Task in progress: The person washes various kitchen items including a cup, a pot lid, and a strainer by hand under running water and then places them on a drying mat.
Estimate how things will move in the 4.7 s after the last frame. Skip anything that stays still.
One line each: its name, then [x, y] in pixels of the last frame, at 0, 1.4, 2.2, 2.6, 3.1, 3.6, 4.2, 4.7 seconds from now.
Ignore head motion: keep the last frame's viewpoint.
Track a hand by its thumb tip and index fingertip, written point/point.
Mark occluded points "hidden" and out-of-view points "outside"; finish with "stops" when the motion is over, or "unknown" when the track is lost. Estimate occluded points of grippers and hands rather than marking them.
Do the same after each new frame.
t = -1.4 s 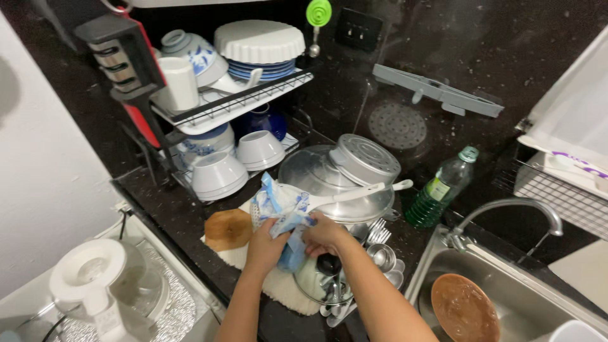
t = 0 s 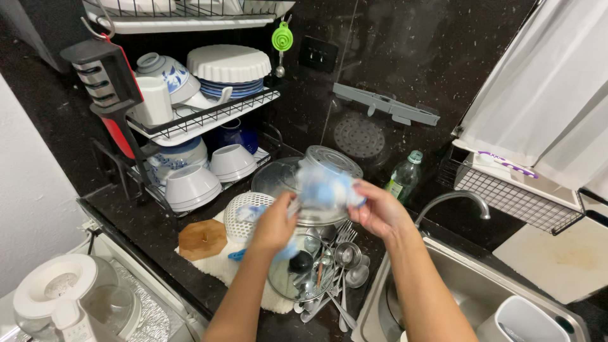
blue and white plastic bag: [323, 192] [343, 216] hidden hidden hidden hidden hidden hidden
left hand: [296, 215]/[296, 198] [317, 202]/[343, 195] unknown
right hand: [348, 195]/[338, 189] [362, 222]/[366, 213] unknown

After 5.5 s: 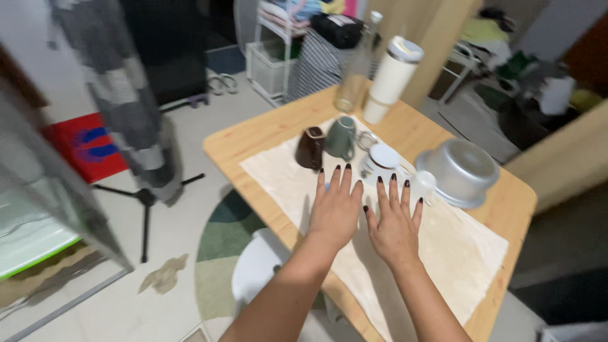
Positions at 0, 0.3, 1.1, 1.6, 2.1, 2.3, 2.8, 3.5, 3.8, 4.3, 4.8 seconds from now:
left hand: [351, 204]/[356, 182] [212, 187]/[204, 155] unknown
right hand: [367, 211]/[382, 182] [252, 192]/[255, 156] unknown

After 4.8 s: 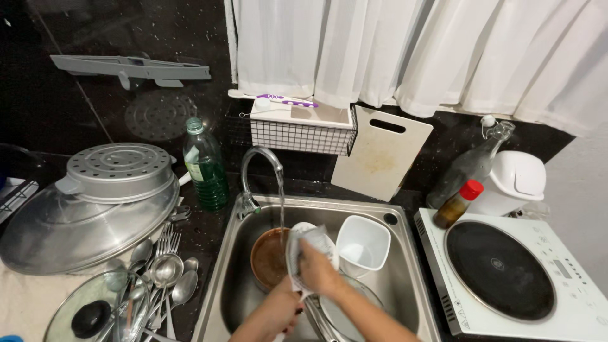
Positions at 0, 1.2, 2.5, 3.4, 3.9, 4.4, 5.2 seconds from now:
white plastic strainer ladle: [306, 249] [279, 228] [289, 255] [279, 245] [310, 251] [305, 271] [319, 227]
gray scrubbing cloth: [306, 249] [307, 210] [292, 226] [337, 209] [281, 235] [341, 266] [324, 257]
left hand: [303, 293]/[310, 283] [274, 262]/[265, 256] [290, 278]/[298, 272] [277, 276]/[283, 286] [295, 284]/[300, 284] [288, 302]/[295, 297] [317, 287]/[310, 272]
right hand: [306, 254]/[303, 236] [318, 201]/[308, 199] [282, 244]/[283, 219] [347, 193]/[331, 195] [278, 238]/[284, 228] [313, 228]/[314, 237] [327, 251]/[319, 249]

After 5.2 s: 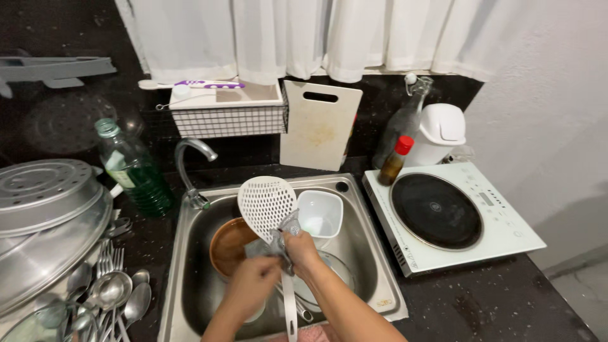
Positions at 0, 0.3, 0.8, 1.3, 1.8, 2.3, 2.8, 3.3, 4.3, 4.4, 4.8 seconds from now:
white plastic strainer ladle: [268, 209] [272, 201] [222, 180] [232, 235] [229, 241] [238, 206] [243, 209] [246, 219] [233, 235] [221, 233] [212, 209]
gray scrubbing cloth: [280, 237] [275, 245] [265, 300] [308, 222] stops
left hand: [273, 267]/[266, 255] [253, 201]/[266, 203] [217, 191]/[217, 184] [218, 239]/[227, 233] [199, 226]/[223, 224] [219, 212]/[228, 204] [237, 201]/[228, 194] [229, 185]/[220, 179] [207, 193]/[211, 204] [203, 192]/[206, 200] [182, 190]/[195, 194]
right hand: [280, 231]/[272, 230] [281, 223]/[273, 232] [272, 276]/[268, 283] [269, 191]/[283, 176] [194, 194]/[185, 201] [218, 211]/[224, 182] [246, 226]/[226, 218] [250, 231]/[236, 214] [223, 193]/[217, 188] [217, 212]/[215, 194] [207, 213]/[216, 179]

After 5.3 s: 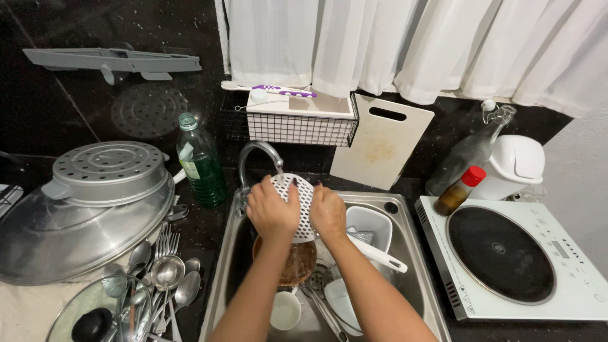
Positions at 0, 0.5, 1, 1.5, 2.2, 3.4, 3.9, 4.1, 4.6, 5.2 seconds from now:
white plastic strainer ladle: [298, 209] [281, 214] [319, 223] [289, 223] [246, 206] [282, 209] [332, 218] [327, 289] [291, 276] [9, 267]
chrome faucet handle: [241, 200] [241, 200] [241, 200] hidden hidden hidden [249, 196] stops
left hand: [291, 185]/[266, 176] [276, 184]/[288, 190] [290, 193]/[304, 182] [275, 189]/[282, 200] [207, 178]/[220, 187] [238, 203]/[241, 208] [240, 192]/[247, 195] [271, 187]/[255, 187] [207, 224]/[187, 212] outside
right hand: [317, 185]/[315, 198] [298, 218]/[305, 224] [293, 208]/[310, 181] [302, 201]/[299, 197] [295, 208]/[301, 212] [350, 249]/[345, 257] [394, 281]/[391, 276] [407, 302]/[405, 295] [379, 308]/[376, 291] outside/[32, 326]

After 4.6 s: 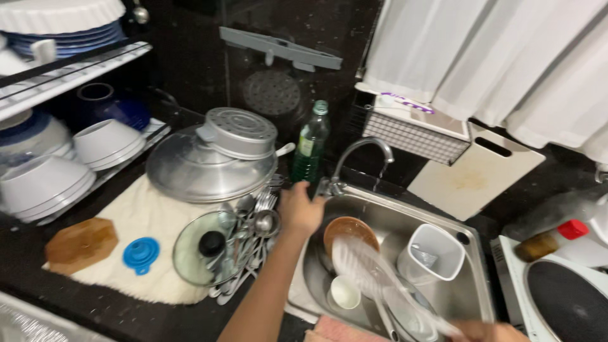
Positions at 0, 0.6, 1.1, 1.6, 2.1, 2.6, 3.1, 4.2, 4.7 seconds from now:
white plastic strainer ladle: [361, 268] [155, 185] [129, 221] stops
blue collapsible funnel: [141, 254] [144, 252] [137, 228] [166, 219] [175, 220] hidden hidden [216, 217] [216, 217]
left hand: [318, 196]/[302, 182] [131, 250]/[128, 238] [116, 224]/[116, 214] [156, 210]/[159, 201] [190, 213]/[190, 201] [395, 256]/[399, 250] [373, 269]/[376, 260] [407, 127]/[404, 100] [411, 121]/[411, 86]
right hand: [456, 319]/[454, 304] [191, 261]/[188, 228] [257, 206]/[258, 200] [290, 201]/[286, 190] [302, 205]/[304, 202] [522, 285]/[522, 280] [489, 238]/[486, 235] [423, 110]/[421, 106] [440, 112]/[434, 105]

